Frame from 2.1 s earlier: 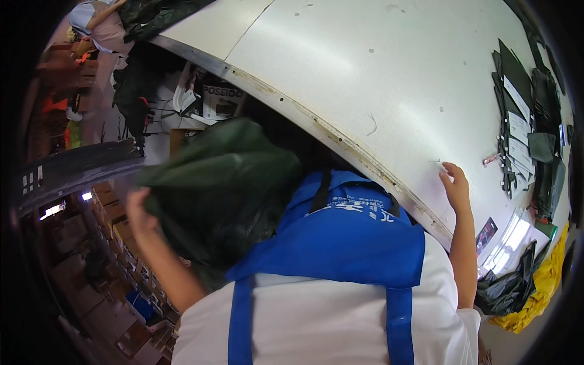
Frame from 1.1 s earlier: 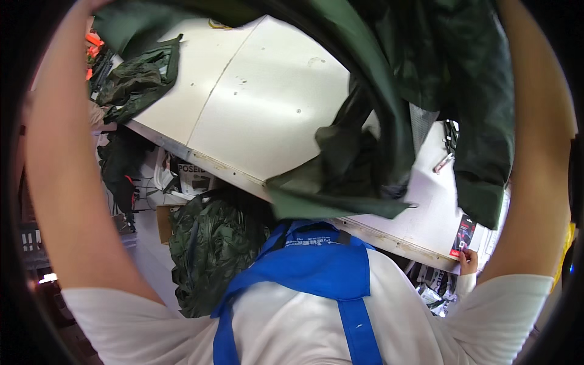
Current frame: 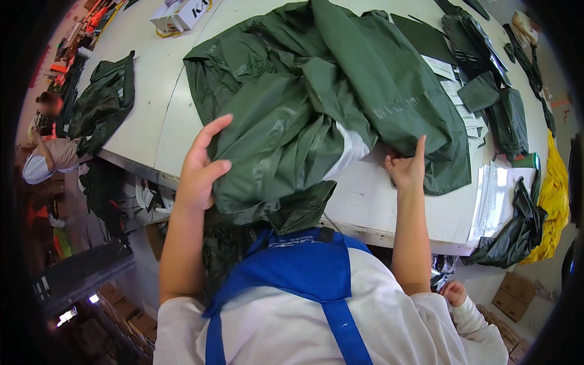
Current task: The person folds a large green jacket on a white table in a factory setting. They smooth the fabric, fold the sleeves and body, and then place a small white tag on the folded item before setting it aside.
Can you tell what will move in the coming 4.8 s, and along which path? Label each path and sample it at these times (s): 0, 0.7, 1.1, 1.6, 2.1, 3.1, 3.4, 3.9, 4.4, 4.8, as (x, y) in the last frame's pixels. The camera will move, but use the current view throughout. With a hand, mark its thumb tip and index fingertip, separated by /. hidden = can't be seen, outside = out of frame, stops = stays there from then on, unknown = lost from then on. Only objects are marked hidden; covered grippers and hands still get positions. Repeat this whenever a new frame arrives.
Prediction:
green rain jacket: (324, 105) (263, 104) (267, 104) (300, 98) (304, 107) (291, 73) (289, 79) (282, 84) (283, 92) (308, 104)
left hand: (225, 162)/(223, 113) (187, 155)/(183, 135) (192, 125)/(192, 99) (233, 127)/(226, 104) (289, 158)/(288, 136) (277, 114)/(288, 94) (277, 143)/(278, 124) (282, 130)/(299, 115) (279, 140)/(287, 121) (302, 217)/(297, 195)
right hand: (421, 136)/(406, 138) (318, 66)/(345, 23) (366, 101)/(365, 92) (375, 150)/(399, 134) (358, 227)/(352, 219) (323, 95)/(339, 68) (337, 97)/(334, 99) (331, 155)/(359, 112) (333, 184)/(366, 131) (408, 160)/(408, 150)

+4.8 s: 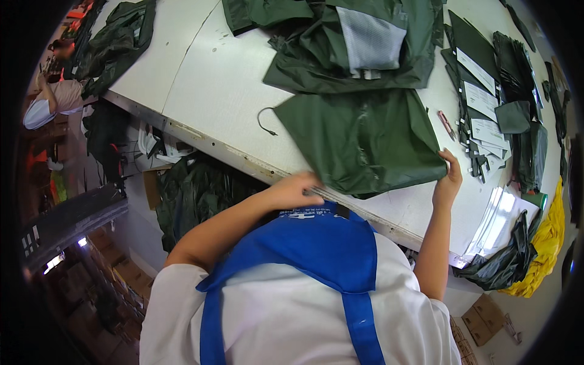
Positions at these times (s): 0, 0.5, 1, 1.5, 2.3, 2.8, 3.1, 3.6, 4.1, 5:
green rain jacket: (351, 73) (365, 82) (356, 94) (346, 88) (351, 80) (357, 80) (353, 89) (349, 91) (347, 82) (345, 97)
left hand: (319, 192)/(317, 167) (299, 157)/(299, 146) (272, 132)/(267, 135) (337, 171)/(348, 151) (292, 146)/(291, 132) (356, 168)/(364, 142) (342, 192)/(373, 158) (354, 167)/(363, 137) (323, 136)/(331, 126) (338, 164)/(339, 158)
right hand: (438, 161)/(441, 151) (450, 155)/(453, 144) (381, 212)/(373, 202) (396, 146)/(400, 125) (350, 78)/(358, 82) (422, 142)/(440, 140) (395, 157)/(391, 141) (390, 175)/(384, 148) (370, 161)/(380, 153) (355, 168)/(361, 155)

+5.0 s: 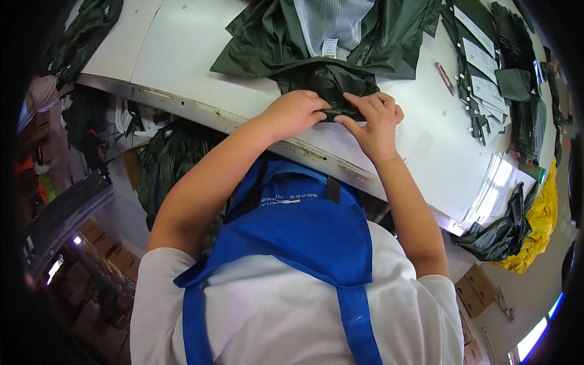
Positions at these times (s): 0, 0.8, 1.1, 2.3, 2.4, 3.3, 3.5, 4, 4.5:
green rain jacket: (328, 41) (330, 55) (328, 56) (331, 54) (332, 51) outside outside outside outside
red thread snips: (444, 78) (444, 78) (432, 67) (360, 124) (390, 119) (432, 118) stops
left hand: (323, 115)/(325, 109) (350, 130)/(351, 119) (349, 114)/(348, 111) (334, 123)/(339, 111) (334, 139)/(348, 112) (326, 115)/(322, 111) (327, 100)/(321, 95) (328, 97)/(329, 88) (323, 96)/(318, 83)
right hand: (344, 118)/(350, 103) (363, 113)/(368, 116) (422, 71)/(430, 67) (365, 130)/(371, 117) (393, 128)/(400, 115) (340, 119)/(339, 108) (340, 116)/(337, 98) (344, 100)/(348, 77) (340, 90)/(345, 70)

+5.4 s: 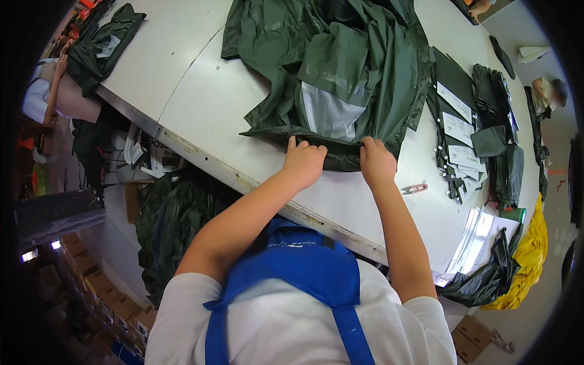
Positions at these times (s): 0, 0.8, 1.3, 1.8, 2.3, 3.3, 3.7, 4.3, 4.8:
green rain jacket: (333, 78) (330, 84) (326, 95) (332, 98) (334, 103) (335, 105) (333, 107) (330, 106) (323, 98)
red thread snips: (414, 189) (414, 189) (414, 189) (414, 189) (414, 189) (414, 189) (414, 189) (401, 163) (332, 190)
left hand: (316, 161)/(323, 152) (301, 165)/(307, 147) (299, 166)/(299, 159) (347, 186)/(356, 173) (351, 179)/(350, 173) (319, 171)/(317, 169) (286, 166)/(281, 165) (247, 150)/(248, 146) (271, 157)/(279, 149)
right hand: (363, 149)/(367, 147) (360, 168)/(360, 160) (350, 182)/(354, 173) (368, 186)/(371, 171) (365, 178)/(361, 177) (379, 190)/(382, 188) (396, 196)/(398, 180) (395, 164)/(398, 159) (318, 198)/(322, 186)

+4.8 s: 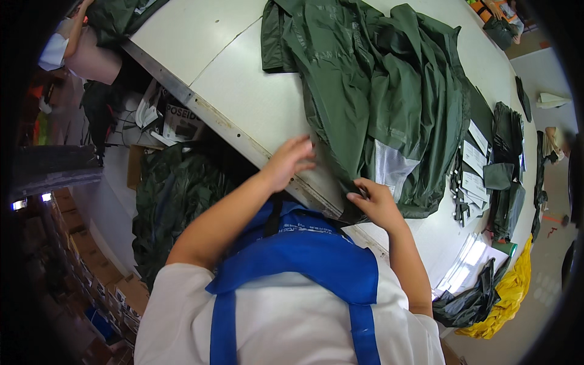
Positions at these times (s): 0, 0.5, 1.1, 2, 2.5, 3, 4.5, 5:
green rain jacket: (379, 105) (372, 105) (395, 110) (392, 115) (412, 96) (390, 124) (371, 136) (357, 130)
red thread snips: (363, 192) (426, 254) (418, 227) (399, 179) hidden hidden (334, 223) (304, 220)
left hand: (311, 149)/(316, 143) (274, 68)/(277, 64) (343, 26)/(378, 12) (304, 134)/(296, 97) (395, 159)/(403, 128) (348, 190)/(373, 172) (232, 72)/(230, 85) (304, 139)/(299, 138)
right hand: (350, 197)/(354, 186) (414, 258)/(414, 253) (453, 266)/(452, 268) (400, 180)/(396, 167) (434, 191)/(440, 187) (405, 164)/(413, 153) (335, 226)/(332, 208) (307, 220)/(296, 204)

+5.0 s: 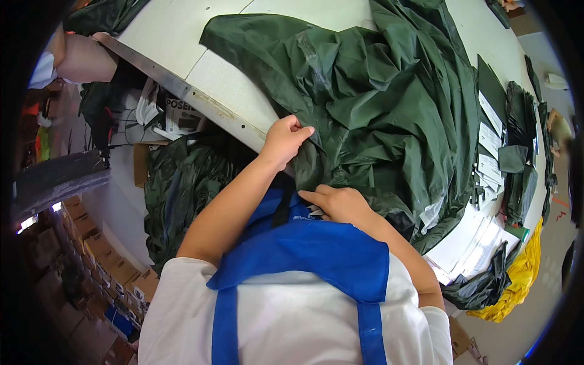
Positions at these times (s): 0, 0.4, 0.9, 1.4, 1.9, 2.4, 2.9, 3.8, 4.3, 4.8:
green rain jacket: (370, 114) (366, 112) (348, 103) (357, 91) (355, 58) (370, 79) (367, 84) (384, 67) (371, 89) (380, 88)
red thread snips: (317, 213) (338, 147) (365, 129) (386, 116) (375, 93) (354, 57) (348, 60) (343, 93) (357, 71) (380, 65)
left hand: (312, 125)/(306, 124) (294, 126)/(288, 105) (262, 44)/(239, 23) (297, 48)/(291, 42) (293, 67)/(281, 52) (311, 55)/(319, 44) (316, 65)/(322, 50) (305, 80)/(327, 59) (307, 78)/(332, 61) (284, 85)/(305, 65)
right hand: (320, 213)/(307, 196) (320, 151)/(325, 141) (331, 145)/(326, 135) (387, 115)/(385, 105) (336, 58)/(328, 41) (360, 72)/(352, 35) (358, 67)/(361, 47) (339, 88)/(344, 69) (359, 82)/(365, 61) (378, 72)/(388, 56)

